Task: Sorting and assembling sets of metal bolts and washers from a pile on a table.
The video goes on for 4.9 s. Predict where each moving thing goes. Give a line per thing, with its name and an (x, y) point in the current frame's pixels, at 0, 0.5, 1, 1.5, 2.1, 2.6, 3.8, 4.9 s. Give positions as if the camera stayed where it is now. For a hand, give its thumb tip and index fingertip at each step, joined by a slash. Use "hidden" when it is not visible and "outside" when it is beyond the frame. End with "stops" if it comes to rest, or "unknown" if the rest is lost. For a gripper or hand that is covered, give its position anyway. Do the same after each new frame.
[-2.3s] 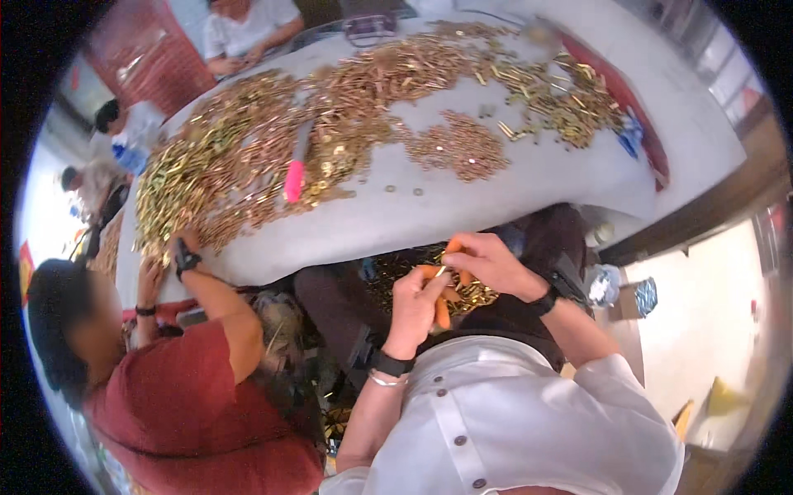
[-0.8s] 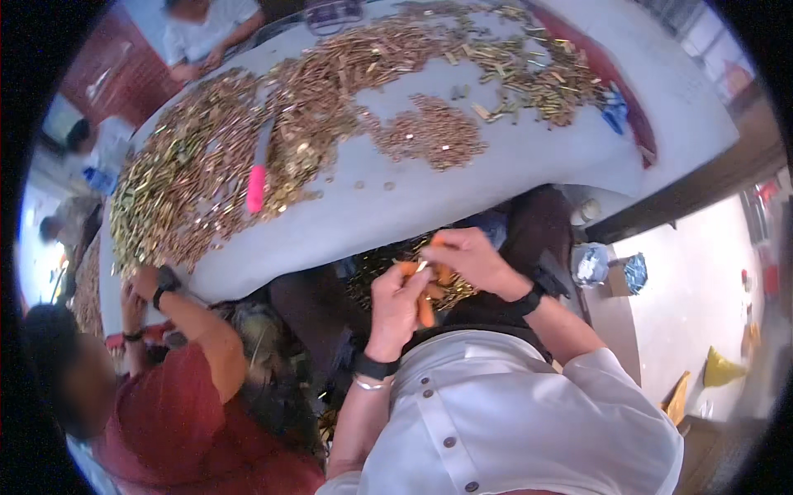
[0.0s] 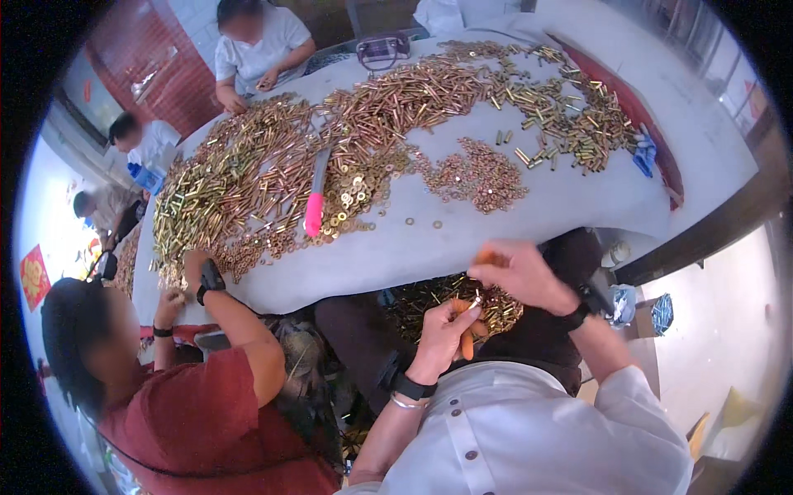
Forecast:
brass expansion bolt assembly: (476, 303) (476, 310) (470, 317) (469, 318) (470, 321) (472, 311) (464, 319) (472, 313)
left hand: (475, 309)/(478, 315) (479, 313)/(480, 322) (473, 320)/(474, 328) (471, 322)/(472, 333) (472, 322)/(473, 331) (475, 316)/(476, 327) (469, 324)/(470, 330) (476, 317)/(476, 322)

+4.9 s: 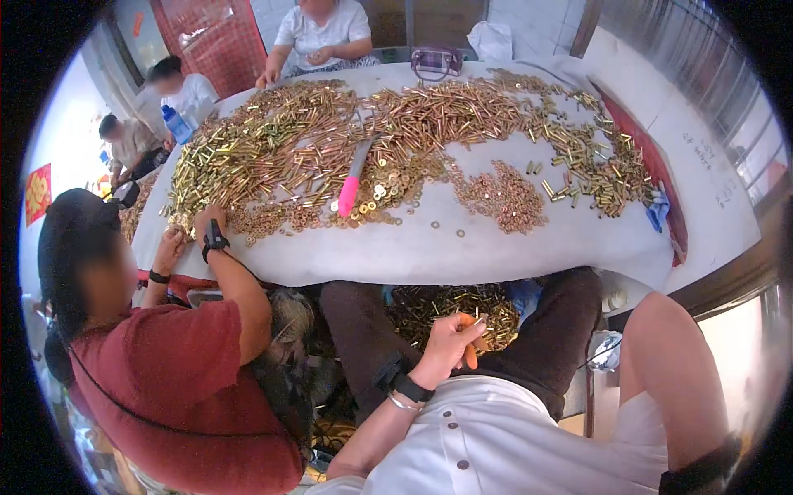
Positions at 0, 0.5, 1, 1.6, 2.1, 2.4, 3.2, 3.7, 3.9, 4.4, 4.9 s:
brass expansion bolt assembly: (478, 321) (478, 321) (478, 320) (455, 294) (447, 287) (453, 288) (475, 306) (478, 301) (472, 300) hidden hidden
left hand: (482, 325)/(480, 331) (481, 325)/(479, 332) (482, 323)/(481, 330) (457, 299)/(462, 305) (449, 293)/(456, 294) (455, 297)/(460, 299) (479, 311)/(479, 315) (477, 306)/(480, 312) (474, 302)/(475, 310) (466, 305)/(466, 304) (437, 249)/(445, 253)
right hand: (715, 285)/(738, 179) (709, 301)/(733, 204) (710, 293)/(732, 211) (622, 447)/(623, 428) (597, 440)/(593, 422) (521, 310)/(517, 279) (477, 291)/(482, 293) (478, 288)/(484, 292) (473, 278)/(480, 284) (445, 153)/(453, 151) (441, 157)/(448, 164)

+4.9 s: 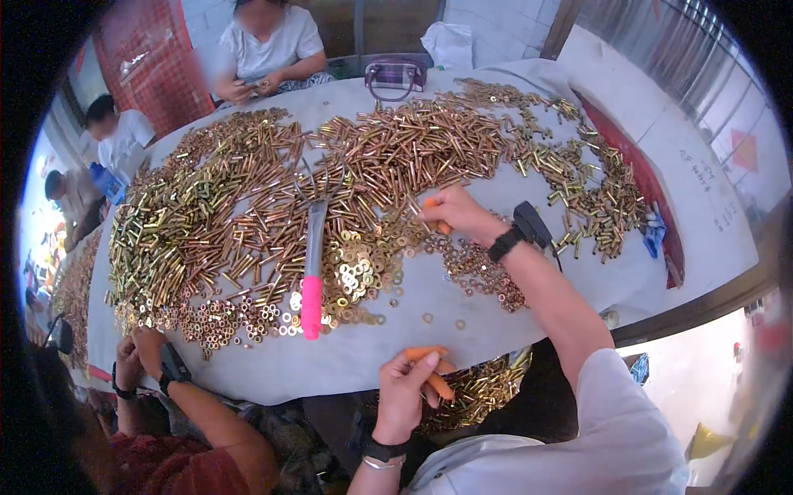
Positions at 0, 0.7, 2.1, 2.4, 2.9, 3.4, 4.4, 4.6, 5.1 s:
bunch of copper-coloured bolts: (416, 209) (421, 315) (421, 322) (416, 324) (425, 316) (424, 317) (428, 315) (431, 315) (433, 321)
left hand: (434, 356)/(442, 353) (403, 303)/(422, 296) (422, 310)/(435, 309) (422, 313)/(434, 313) (427, 302)/(437, 298) (437, 312)/(440, 304) (436, 309)/(447, 302) (445, 316)/(449, 307) (442, 314)/(451, 311)
right hand: (419, 216)/(428, 224) (445, 301)/(446, 301) (461, 189)/(458, 184) (460, 198)/(461, 195) (454, 287)/(451, 280) (452, 189)/(463, 177) (471, 264)/(469, 255) (464, 186)/(468, 184) (468, 207)/(476, 210)

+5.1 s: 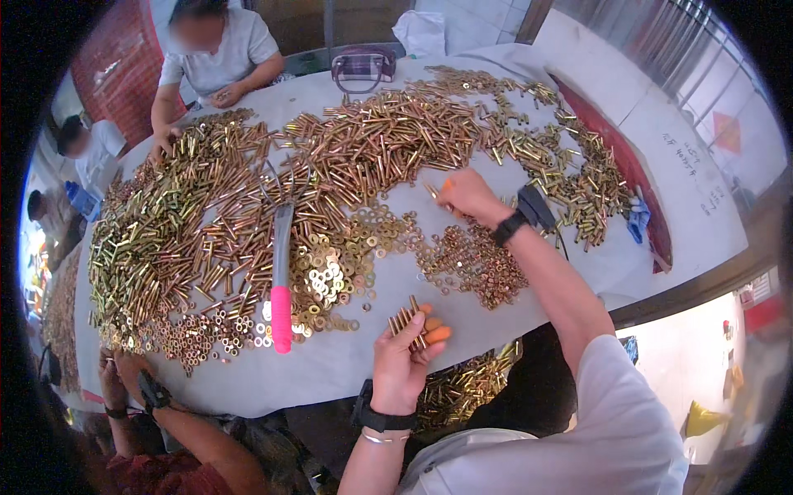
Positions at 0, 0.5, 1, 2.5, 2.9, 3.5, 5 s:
bunch of copper-coloured bolts: (408, 323) (418, 330) (451, 354) (481, 361) (487, 370) (489, 387) (480, 377)
brass sleeve tube: (512, 205) (512, 205) (512, 205) (525, 288) (528, 324) (531, 353) (508, 371)
left hand: (417, 316)/(426, 311) (423, 323)/(428, 313) (464, 351)/(460, 335) (496, 363)/(499, 356) (504, 371)/(503, 363) (509, 389)/(506, 381) (498, 378)/(496, 374)
right hand: (440, 200)/(449, 203) (449, 321)/(452, 316) (462, 381)/(452, 333) (526, 287)/(514, 283) (528, 325)/(512, 314) (531, 346)/(522, 336) (531, 305)/(519, 306)

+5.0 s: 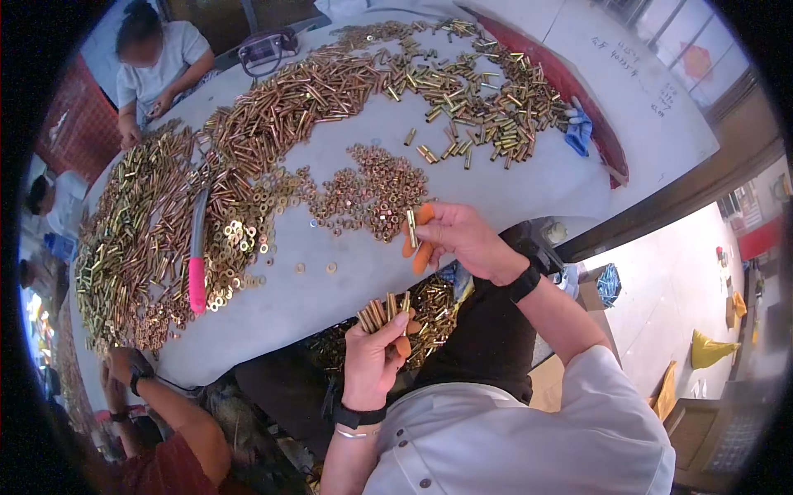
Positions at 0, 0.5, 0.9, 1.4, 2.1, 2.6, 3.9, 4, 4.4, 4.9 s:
bunch of copper-coloured bolts: (383, 314) (391, 320) (393, 322) (392, 320) (380, 313) (378, 311) (385, 332) (387, 332) (375, 330) (330, 340)
brass sleeve tube: (406, 304) (416, 316) (419, 317) (421, 319) (406, 308) (404, 304) (415, 335) (418, 336) (383, 337) (342, 338)
brass sleeve tube: (411, 228) (409, 261) (408, 285) (409, 312) (391, 304) (390, 304) (404, 325) (407, 326) (376, 328) (340, 330)
brass sleeve tube: (425, 156) (425, 156) (425, 156) (425, 156) (425, 154) (425, 172) (401, 302) (400, 313) (367, 325) (330, 339)
flat brass washer: (331, 267) (331, 267) (331, 267) (331, 267) (331, 267) (331, 267) (331, 267) (331, 267) (331, 267) (334, 284)
left hand: (402, 313)/(403, 310) (413, 321)/(411, 318) (415, 321)/(412, 320) (419, 324)/(413, 321) (403, 314)/(399, 312) (403, 315)/(397, 316) (412, 339)/(407, 333) (417, 342)/(411, 336) (412, 337)/(403, 328) (347, 338)/(347, 339)
right hand: (419, 229)/(410, 233) (413, 271)/(403, 250) (411, 286)/(406, 268) (415, 297)/(413, 286) (429, 169)/(435, 167) (428, 170)/(430, 170) (409, 298)/(399, 292) (403, 295)/(401, 293) (387, 336)/(391, 325) (339, 272)/(341, 265)

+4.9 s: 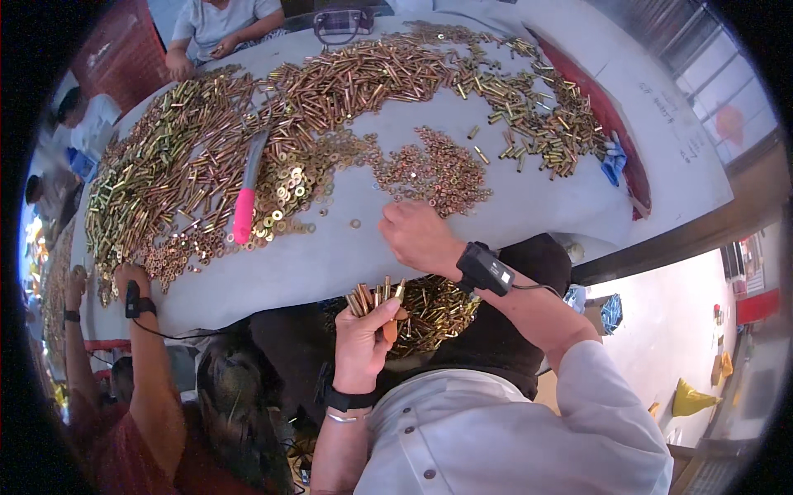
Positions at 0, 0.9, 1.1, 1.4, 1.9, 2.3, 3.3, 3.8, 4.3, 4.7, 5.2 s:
bunch of copper-coloured bolts: (374, 298) (366, 296) (365, 295) (358, 294) (359, 297) (370, 302) (369, 302) (371, 306) (362, 306) (350, 307) (366, 302)
brass sleeve tube: (400, 291) (391, 288) (389, 286) (381, 284) (384, 288) (396, 295) (396, 293) (399, 300) (388, 299) hidden hidden
brass sleeve tube: (387, 290) (380, 286) (378, 286) (368, 284) (372, 286) (386, 293) (383, 293) (386, 298) (374, 296) (365, 294) (380, 294)
brass sleeve tube: (377, 296) (366, 293) (363, 293) (352, 293) (354, 297) (369, 304) (370, 304) (372, 309) (357, 307) (343, 306) (365, 303)
flat brass washer: (389, 245) (392, 277) (392, 280) (382, 278) (387, 280) (399, 289) (399, 287) hidden hidden hidden hidden
flat brass washer: (354, 223) (354, 223) (354, 223) (354, 223) (354, 223) (354, 223) (354, 223) (354, 223) (354, 223) (353, 221) (380, 282)
small hex nut: hidden hidden hidden hidden (389, 273) (400, 284) (402, 283) (403, 291) (392, 291) hidden hidden
left hand: (393, 299)/(391, 300) (387, 295)/(383, 296) (387, 298)/(381, 296) (377, 295)/(374, 296) (381, 297)/(376, 296) (394, 305)/(388, 301) (392, 304)/(386, 302) (396, 309)/(390, 306) (382, 307)/(379, 309) (371, 301)/(372, 304) (388, 302)/(385, 304)
right hand: (389, 237)/(393, 231) (397, 278)/(395, 276) (399, 253)/(402, 248) (399, 204)/(407, 198) (396, 273)/(391, 273) (402, 283)/(403, 283) (423, 260)/(402, 251) (400, 283)/(402, 292) (380, 246)/(384, 243) (362, 224)/(364, 220) (395, 286)/(388, 278)

